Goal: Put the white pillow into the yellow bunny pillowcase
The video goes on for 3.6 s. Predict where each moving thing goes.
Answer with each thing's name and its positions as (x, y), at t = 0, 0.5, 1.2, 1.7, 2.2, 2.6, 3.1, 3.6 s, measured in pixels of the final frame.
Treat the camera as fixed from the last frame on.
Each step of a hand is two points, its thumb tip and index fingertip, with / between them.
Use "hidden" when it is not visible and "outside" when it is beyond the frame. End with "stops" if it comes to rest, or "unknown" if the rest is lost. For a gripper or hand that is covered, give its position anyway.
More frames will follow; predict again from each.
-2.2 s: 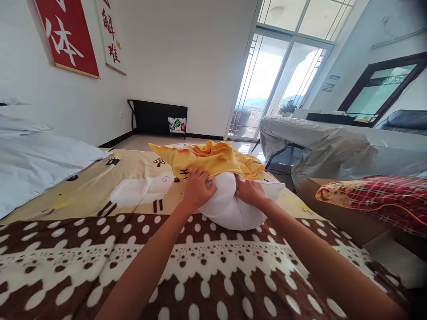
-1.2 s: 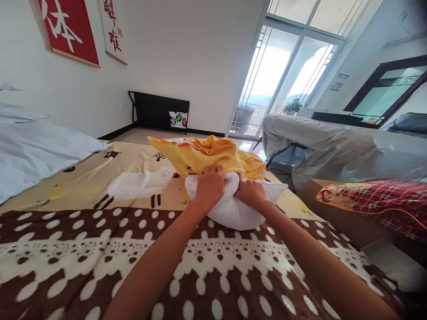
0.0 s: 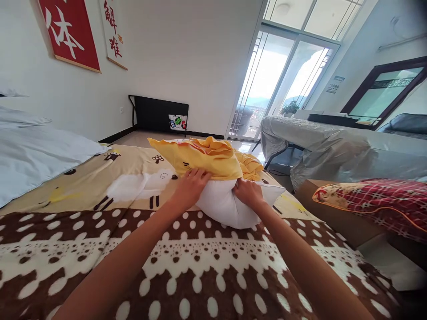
white pillow: (231, 202) (230, 202) (231, 204) (226, 204) (207, 195) (211, 203) (208, 208) (176, 227)
yellow bunny pillowcase: (202, 157) (203, 159) (200, 161) (189, 166) (165, 171) (167, 177) (166, 177) (161, 178)
left hand: (199, 182)/(209, 178) (195, 177)/(200, 177) (219, 187)/(218, 184) (191, 187)/(194, 184) (165, 204)/(170, 200) (164, 212)/(172, 208) (161, 211)/(169, 208) (128, 225)/(132, 226)
right hand: (235, 183)/(237, 184) (233, 186)/(236, 186) (232, 191)/(236, 189) (209, 196)/(217, 189) (173, 204)/(175, 197) (179, 223)/(179, 205) (241, 189)/(248, 160) (176, 208)/(188, 210)

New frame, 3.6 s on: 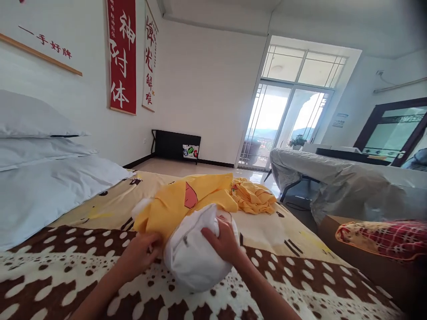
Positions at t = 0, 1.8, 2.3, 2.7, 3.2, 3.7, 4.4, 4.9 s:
white pillow: (199, 247) (219, 247) (216, 262) (208, 267) (199, 272) (205, 275) (230, 253) (230, 248)
yellow bunny pillowcase: (185, 203) hidden (268, 222) (278, 215) (282, 220) (256, 221) (255, 221) (260, 221)
right hand: (200, 228)/(208, 233) (167, 248)/(177, 243) (163, 279)/(172, 257) unknown

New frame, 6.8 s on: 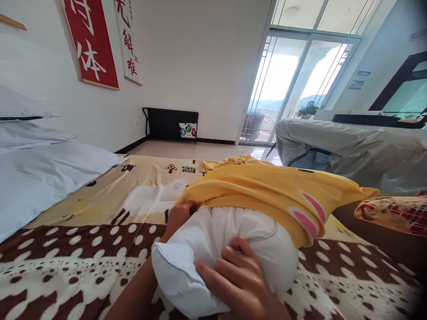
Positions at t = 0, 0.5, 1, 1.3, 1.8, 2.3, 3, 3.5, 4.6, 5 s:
white pillow: (225, 251) (235, 240) (239, 259) (242, 269) (244, 274) (246, 251) (221, 247) (238, 230) (230, 208) (242, 205)
yellow bunny pillowcase: (264, 196) (263, 200) (263, 205) (263, 208) (256, 211) (246, 197) (245, 194) (234, 185) (216, 175) (210, 175)
right hand: (211, 287)/(197, 267) (220, 231)/(211, 224) (243, 246)/(238, 227) (254, 258)/(230, 235) (242, 255)/(229, 241) (232, 220)/(232, 222) (228, 280)/(233, 237) (216, 216)/(217, 201) (197, 228)/(191, 213) (200, 210)/(196, 206)

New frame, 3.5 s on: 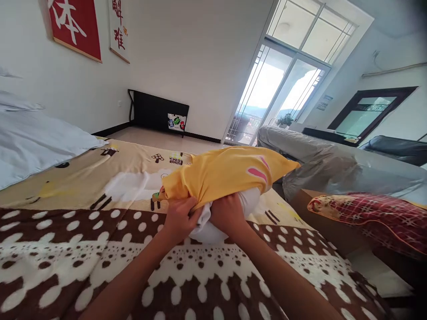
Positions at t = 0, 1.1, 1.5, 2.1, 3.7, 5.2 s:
white pillow: (223, 215) (218, 196) (228, 194) (234, 209) (227, 200) outside
yellow bunny pillowcase: (225, 174) (209, 165) (206, 164) (219, 165) (195, 178) (260, 225)
left hand: (198, 205)/(192, 215) (175, 192)/(176, 196) (186, 199)/(188, 209) (175, 191)/(179, 196) (188, 225)/(194, 224) unknown
right hand: (205, 203)/(206, 190) (186, 213)/(181, 199) (190, 197)/(186, 193) (183, 199)/(182, 193) (192, 209)/(187, 203) (306, 177)/(294, 173)

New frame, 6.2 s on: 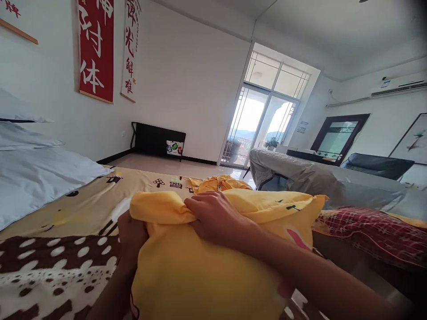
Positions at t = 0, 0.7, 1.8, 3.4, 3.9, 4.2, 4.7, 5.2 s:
white pillow: hidden (221, 281) (245, 243) (196, 208) (206, 219) (208, 225) (217, 249) (202, 236)
yellow bunny pillowcase: (217, 253) (229, 204) (224, 193) (192, 224) (192, 214) (193, 208) (187, 217) (189, 221)
left hand: (151, 206)/(143, 222) (172, 215)/(172, 210) (144, 195)/(139, 203) (155, 206)/(157, 201) (164, 205)/(168, 208) (170, 220)/(179, 225) (185, 236)/(196, 239) (177, 219)/(181, 222)
right hand: (195, 217)/(192, 219) (246, 137)/(242, 142) (253, 126)/(257, 133) (172, 235)/(163, 228) (163, 240)/(162, 233) unknown

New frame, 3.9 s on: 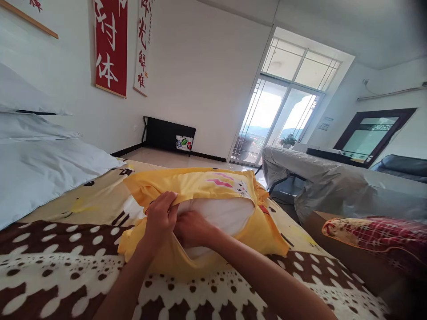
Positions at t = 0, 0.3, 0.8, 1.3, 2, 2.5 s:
white pillow: (217, 219) (221, 227) (237, 260) (212, 236) (206, 201) (225, 219)
yellow bunny pillowcase: (204, 213) (207, 209) (199, 217) (202, 222) (208, 227) (229, 254)
left hand: (175, 202)/(178, 205) (182, 220)/(192, 226) (200, 241)/(212, 245) (189, 219)/(193, 222) (191, 225)/(183, 224) (189, 228)/(177, 232)

